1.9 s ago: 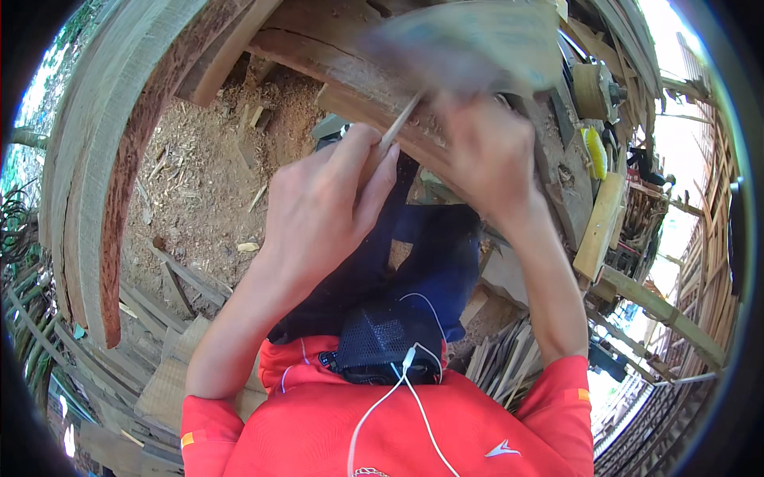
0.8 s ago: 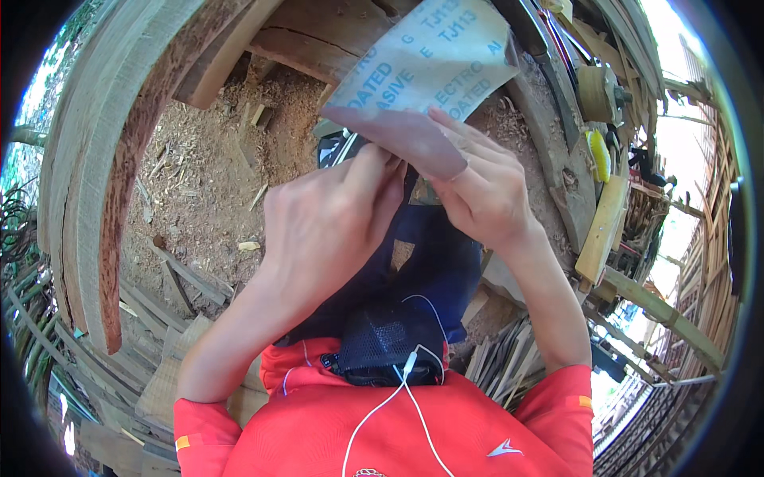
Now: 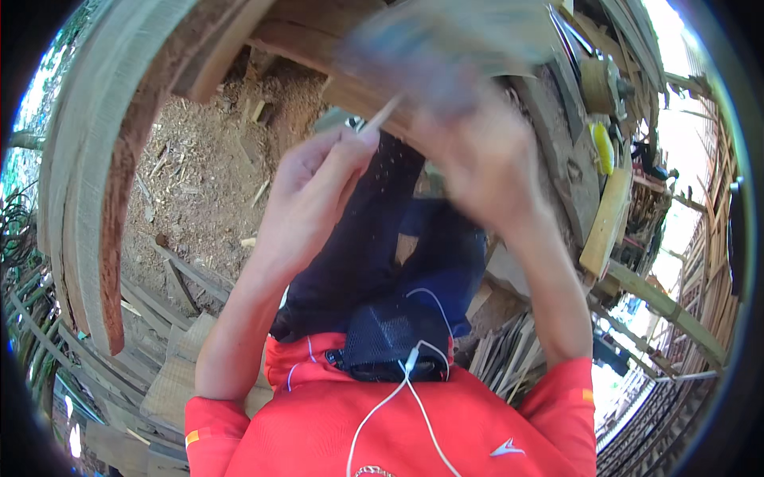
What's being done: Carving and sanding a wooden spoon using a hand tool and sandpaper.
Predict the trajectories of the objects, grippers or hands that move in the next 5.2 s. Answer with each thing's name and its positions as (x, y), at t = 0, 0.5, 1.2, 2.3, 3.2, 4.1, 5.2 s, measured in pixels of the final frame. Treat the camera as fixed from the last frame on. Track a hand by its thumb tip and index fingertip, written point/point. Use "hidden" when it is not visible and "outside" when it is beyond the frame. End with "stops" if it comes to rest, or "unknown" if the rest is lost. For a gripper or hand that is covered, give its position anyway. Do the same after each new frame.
carved wooden spoon with a pointed handle: (374, 124) (367, 125) (364, 128) (318, 171) (358, 134) (387, 149) (551, 313)
sandpaper sheet with blue print: (448, 50) (428, 57) (463, 33) (385, 72) (397, 58) (469, 7) (469, 7)
left hand: (369, 131)/(358, 174) (349, 128)/(328, 184) (335, 139)/(322, 188) (320, 135)/(313, 185) (370, 134)/(378, 168) (357, 182)/(378, 219) (545, 305)/(515, 320)
right hand: (421, 126)/(428, 114) (421, 136)/(427, 128) (439, 116)/(442, 110) (373, 154)/(376, 144) (417, 135)/(411, 113) (474, 86)/(504, 82) (600, 291)/(591, 275)

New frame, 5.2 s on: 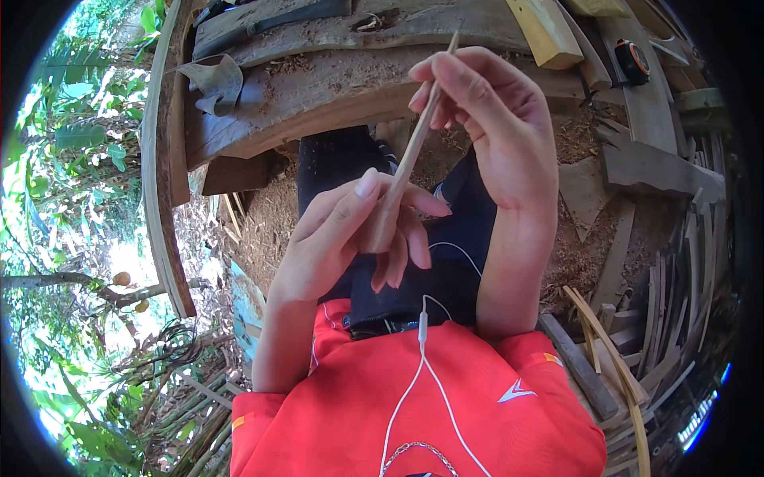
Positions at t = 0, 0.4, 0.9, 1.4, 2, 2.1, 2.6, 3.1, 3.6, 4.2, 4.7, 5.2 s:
carved wooden spoon with a pointed handle: (407, 163) (446, 140) (368, 62) (377, 4) (354, 14) (385, 23) (463, 106) (450, 140) (443, 165) (443, 151) (428, 147) (428, 150)
left hand: (360, 164)/(431, 204) (381, 166)/(441, 179) (274, 62)/(320, 66) (323, 5)/(378, 14) (312, 58)/(317, 34) (331, 62)/(335, 35) (409, 128)/(419, 106) (414, 146)/(426, 126) (420, 189)/(420, 166) (396, 277)/(357, 242) unknown
right hand: (449, 67)/(416, 72) (513, 61)/(496, 65) (496, 70)/(475, 71) (396, 98)/(370, 115) (409, 89)/(406, 95) (467, 63)/(460, 41) (471, 115)/(475, 86) (449, 171)/(460, 124) (440, 202)/(444, 149) (484, 157)/(467, 143) (459, 148)/(447, 149) (456, 149)/(448, 153)

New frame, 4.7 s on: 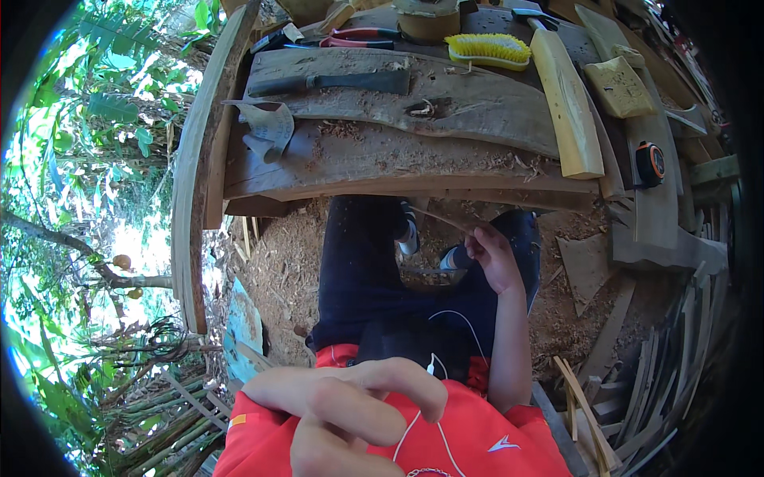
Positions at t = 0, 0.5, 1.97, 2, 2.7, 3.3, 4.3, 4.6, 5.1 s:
carved wooden spoon with a pointed handle: (451, 223) (451, 226) (432, 230) (431, 236) (383, 253) (441, 224) (402, 199) (401, 193) (403, 199)
right hand: (479, 229)/(468, 227) (476, 229)/(468, 231) (465, 255)/(472, 218) (464, 261)/(472, 220) (460, 261)/(469, 219) (492, 279)/(462, 275) (443, 294)/(444, 288) (434, 291)/(441, 276) (446, 282)/(441, 278)

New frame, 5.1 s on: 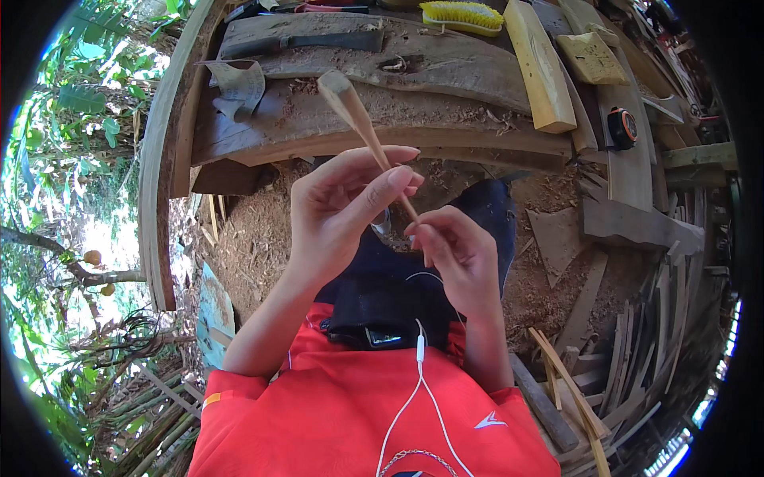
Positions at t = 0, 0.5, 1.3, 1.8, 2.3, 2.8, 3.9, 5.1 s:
carved wooden spoon with a pointed handle: (374, 143) (363, 160) (375, 165) (441, 201) (514, 199) (610, 212) (425, 198) (309, 239)
left hand: (401, 184)/(402, 150) (405, 189)/(393, 179) (406, 190)/(415, 173) (431, 220)/(438, 212) (369, 186)/(383, 206) (356, 199)/(367, 212) (397, 195)/(396, 152) (311, 215)/(344, 225)
right hand: (420, 230)/(415, 228) (443, 218)/(420, 232) (443, 214)/(423, 234) (491, 200)/(483, 156) (576, 208)/(586, 160) (636, 197)/(621, 129) (416, 242)/(454, 176) (353, 305)/(365, 297)

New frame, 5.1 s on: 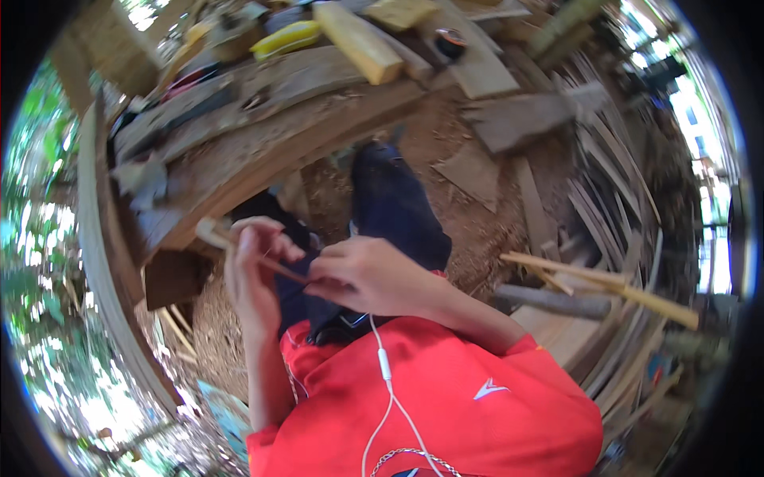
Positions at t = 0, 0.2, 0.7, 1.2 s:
carved wooden spoon with a pointed handle: (253, 254) (253, 253) (266, 229) (301, 162)
left hand: (244, 231)/(273, 227) (252, 230)/(279, 228) (277, 222)/(298, 253) (324, 161)/(315, 175)
right hand: (318, 293)/(323, 281) (309, 290)/(313, 279) (327, 261)/(328, 246) (343, 202)/(343, 192)

